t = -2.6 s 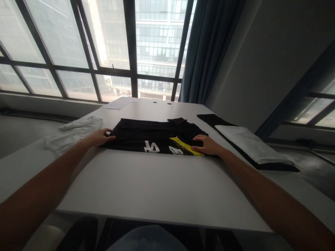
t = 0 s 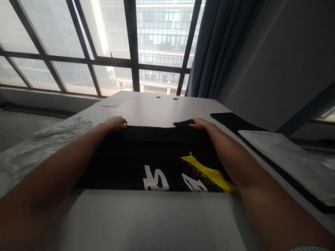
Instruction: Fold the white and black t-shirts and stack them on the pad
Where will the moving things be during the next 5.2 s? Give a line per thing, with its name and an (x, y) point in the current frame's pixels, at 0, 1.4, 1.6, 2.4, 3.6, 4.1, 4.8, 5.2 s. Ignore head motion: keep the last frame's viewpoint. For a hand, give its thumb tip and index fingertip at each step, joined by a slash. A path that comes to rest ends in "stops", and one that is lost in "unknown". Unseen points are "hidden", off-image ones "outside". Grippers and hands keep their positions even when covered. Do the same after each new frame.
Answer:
black t-shirt with white and yellow print: (157, 155) (160, 156) (161, 158) (162, 159) (162, 159) (151, 140) (158, 144) (154, 144)
left hand: (126, 128)/(127, 125) (103, 148)/(105, 147) (111, 150)/(114, 146) (114, 154)/(116, 146) (109, 139)/(109, 137) (113, 151)/(118, 139) (131, 165)/(133, 157) (117, 156)/(124, 150)
right hand: (189, 126)/(191, 120) (215, 154)/(212, 143) (216, 153)/(212, 149) (199, 170)/(195, 154) (208, 145)/(211, 140) (174, 109)/(179, 97) (178, 165)/(174, 168) (163, 164)/(160, 167)

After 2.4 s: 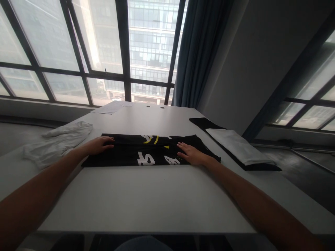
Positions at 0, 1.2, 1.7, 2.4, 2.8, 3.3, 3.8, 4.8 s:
black t-shirt with white and yellow print: (151, 150) (152, 152) (143, 138) (148, 138) (145, 138) (163, 146) (163, 144) (166, 144)
left hand: (115, 146)/(115, 143) (109, 137)/(108, 137) (114, 145)/(117, 137) (129, 152)/(129, 149) (118, 146)/(122, 144) (133, 178)/(151, 162) (158, 180)/(152, 172) (165, 171)/(165, 173)
right hand: (177, 154)/(175, 146) (185, 140)/(188, 137) (160, 115)/(163, 106) (162, 152)/(160, 154) (152, 152)/(149, 154) (185, 156)/(183, 157) (169, 177)/(167, 168) (177, 172)/(172, 175)

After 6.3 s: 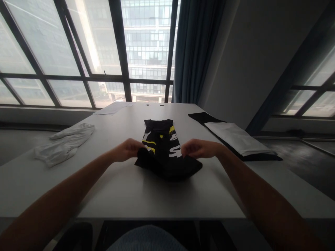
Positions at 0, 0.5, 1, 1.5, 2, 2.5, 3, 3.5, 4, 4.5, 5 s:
black t-shirt with white and yellow print: (163, 148) (160, 140) (160, 141) (160, 141) (160, 139) (160, 139) (160, 140) (160, 140) (161, 144) (157, 144) (157, 144)
left hand: (145, 154)/(148, 153) (146, 149)/(145, 141) (144, 150)/(144, 142) (147, 142)/(146, 138) (147, 136)/(146, 133) (158, 148)/(156, 140) (146, 143)/(147, 138) (144, 148)/(144, 148) (139, 139)/(141, 138) (142, 142)/(140, 135) (141, 142)/(141, 136)
right hand: (184, 158)/(183, 156) (175, 148)/(175, 144) (178, 153)/(177, 152) (175, 142)/(176, 136) (178, 138)/(176, 133) (160, 149)/(163, 140) (175, 142)/(175, 136) (180, 148)/(177, 149) (181, 139)/(179, 138) (171, 144)/(170, 139) (173, 144)/(172, 142)

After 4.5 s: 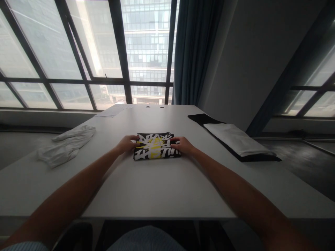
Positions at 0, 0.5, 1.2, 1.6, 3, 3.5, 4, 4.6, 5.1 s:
black t-shirt with white and yellow print: (156, 146) (156, 146) (157, 147) (158, 147) (186, 105) (199, 117) (203, 120) stops
white t-shirt: (67, 145) (67, 145) (67, 145) (67, 145) (67, 145) (67, 145) (75, 135) (161, 143) (156, 145)
left hand: (142, 145)/(140, 138) (141, 144)/(141, 139) (152, 146)/(148, 139) (151, 145)/(148, 139) (132, 141)/(132, 138) (132, 139)/(132, 138) (103, 129)/(101, 131) (154, 150)/(155, 140) (132, 149)/(129, 147)
right hand: (171, 146)/(169, 142) (172, 146)/(172, 145) (161, 141)/(163, 135) (164, 139)/(169, 134) (193, 96)/(198, 94) (206, 117)/(213, 115) (191, 143)/(191, 139) (177, 147)/(173, 143) (179, 145)/(179, 144)

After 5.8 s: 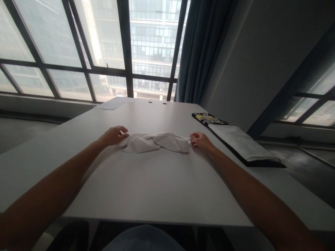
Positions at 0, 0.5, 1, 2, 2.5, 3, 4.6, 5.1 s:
white t-shirt: (156, 142) (154, 144) (150, 157) (153, 154) (160, 146) (162, 148) (151, 155) (151, 150)
left hand: (131, 135)/(127, 134) (135, 133)/(129, 136) (137, 139)/(135, 136) (130, 142)/(128, 136) (117, 128)/(115, 126) (137, 149)/(134, 148) unknown
right hand: (188, 136)/(190, 137) (182, 143)/(184, 146) (187, 131)/(186, 134) (190, 142)/(189, 139) (211, 140)/(213, 140) (199, 142)/(199, 143) (197, 122)/(198, 122) (198, 120)/(199, 117)

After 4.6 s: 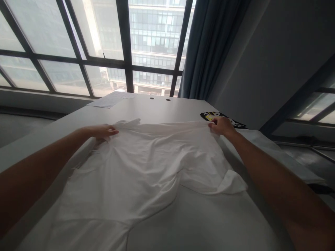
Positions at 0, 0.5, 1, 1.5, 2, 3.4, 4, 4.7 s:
white t-shirt: (152, 164) (152, 158) (157, 155) (158, 144) (158, 141) (160, 141) (162, 142) (160, 146)
right hand: (209, 126)/(209, 126) (209, 122)/(211, 119) (188, 132)/(191, 128) (190, 126)/(193, 123) (218, 157)/(214, 154) (226, 143)/(227, 147) (226, 154)/(225, 146) (231, 150)/(228, 144)

